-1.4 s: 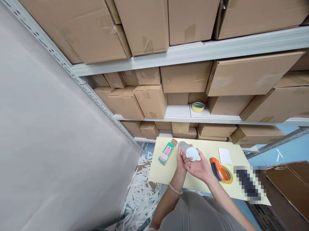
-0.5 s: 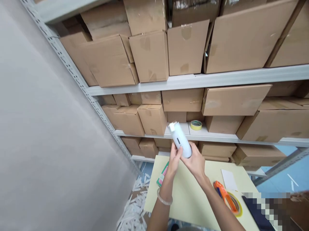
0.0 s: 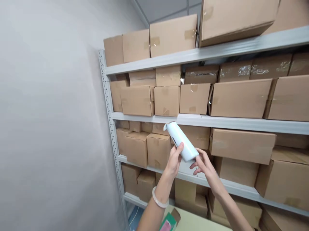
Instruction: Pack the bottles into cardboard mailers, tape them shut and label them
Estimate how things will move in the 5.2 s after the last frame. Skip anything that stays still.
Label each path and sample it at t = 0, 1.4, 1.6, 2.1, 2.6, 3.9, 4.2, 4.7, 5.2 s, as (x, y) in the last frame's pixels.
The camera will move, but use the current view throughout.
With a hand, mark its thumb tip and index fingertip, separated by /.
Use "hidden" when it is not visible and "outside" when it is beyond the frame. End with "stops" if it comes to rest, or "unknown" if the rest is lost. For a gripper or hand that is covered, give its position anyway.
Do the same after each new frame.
light blue bottle: (182, 141) (173, 113) (172, 116) (170, 120) (167, 131) (188, 203) outside outside (205, 228)
green and pink product box: (169, 223) (169, 223) (169, 223) (169, 223) (169, 223) (169, 223) (169, 223) (163, 226) (175, 229)
right hand: (195, 156)/(193, 150) (179, 122)/(182, 114) (175, 130)/(179, 115) (186, 126)/(173, 129) (176, 145)/(177, 130) (185, 207)/(189, 185) outside/(198, 227) outside outside/(221, 224)

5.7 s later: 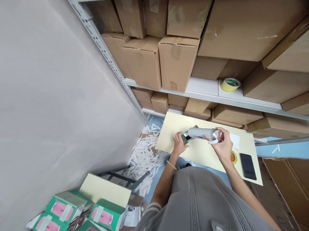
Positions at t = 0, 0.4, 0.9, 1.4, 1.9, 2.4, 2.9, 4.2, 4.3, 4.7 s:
light blue bottle: (204, 134) (212, 137) (213, 138) (211, 139) (211, 138) (210, 138) (208, 136) (188, 136) stops
green and pink product box: (186, 137) (190, 135) (191, 137) (191, 144) (190, 144) (188, 139) stops
left hand: (188, 146)/(183, 133) (193, 139)/(190, 138) (189, 141)/(190, 139) (189, 142)/(188, 147) (192, 150)/(188, 144) (189, 145)/(187, 133) (189, 141)/(186, 135) (189, 142)/(185, 127) stops
right hand: (207, 136)/(216, 129) (216, 138)/(227, 132) (216, 138)/(226, 132) (212, 138)/(222, 134) (212, 139)/(222, 134) (210, 138)/(220, 133) (209, 137)/(219, 131) (188, 138)/(186, 129) (187, 139)/(184, 130) (193, 138)/(187, 130)

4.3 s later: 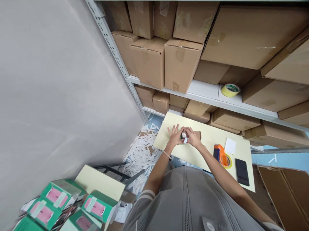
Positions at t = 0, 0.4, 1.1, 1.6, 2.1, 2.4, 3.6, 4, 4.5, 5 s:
left hand: (185, 143)/(183, 128) (184, 143)/(184, 128) (184, 148)/(184, 130) (188, 139)/(182, 134) (183, 137)/(185, 135) (181, 139)/(182, 136) (177, 138)/(179, 139) (183, 142)/(185, 144) (185, 142)/(182, 130) (185, 140)/(185, 134)
right hand: (184, 139)/(182, 131) (190, 139)/(184, 131) (196, 136)/(195, 136) (195, 135)/(193, 136) (195, 137)/(193, 138) (196, 136)/(194, 138) (193, 136)/(190, 136) (195, 136)/(192, 136) (195, 137)/(193, 136) (187, 135)/(189, 129)

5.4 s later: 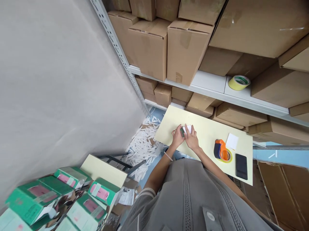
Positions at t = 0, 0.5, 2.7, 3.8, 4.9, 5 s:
green and pink product box: (186, 130) (186, 131) (174, 112) stops
left hand: (184, 135)/(181, 125) (184, 135)/(182, 126) (166, 122)/(166, 119) (130, 208)/(115, 205) outside unknown
right hand: (185, 133)/(185, 125) (185, 132)/(184, 125) (172, 113)/(172, 106) (177, 156)/(176, 139) outside outside

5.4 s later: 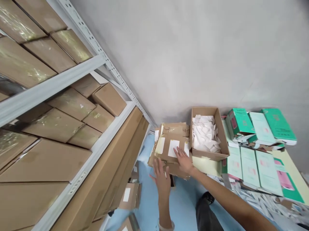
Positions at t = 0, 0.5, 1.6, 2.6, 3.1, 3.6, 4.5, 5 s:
left hand: (165, 167)/(159, 159) (156, 170)/(151, 165) unknown

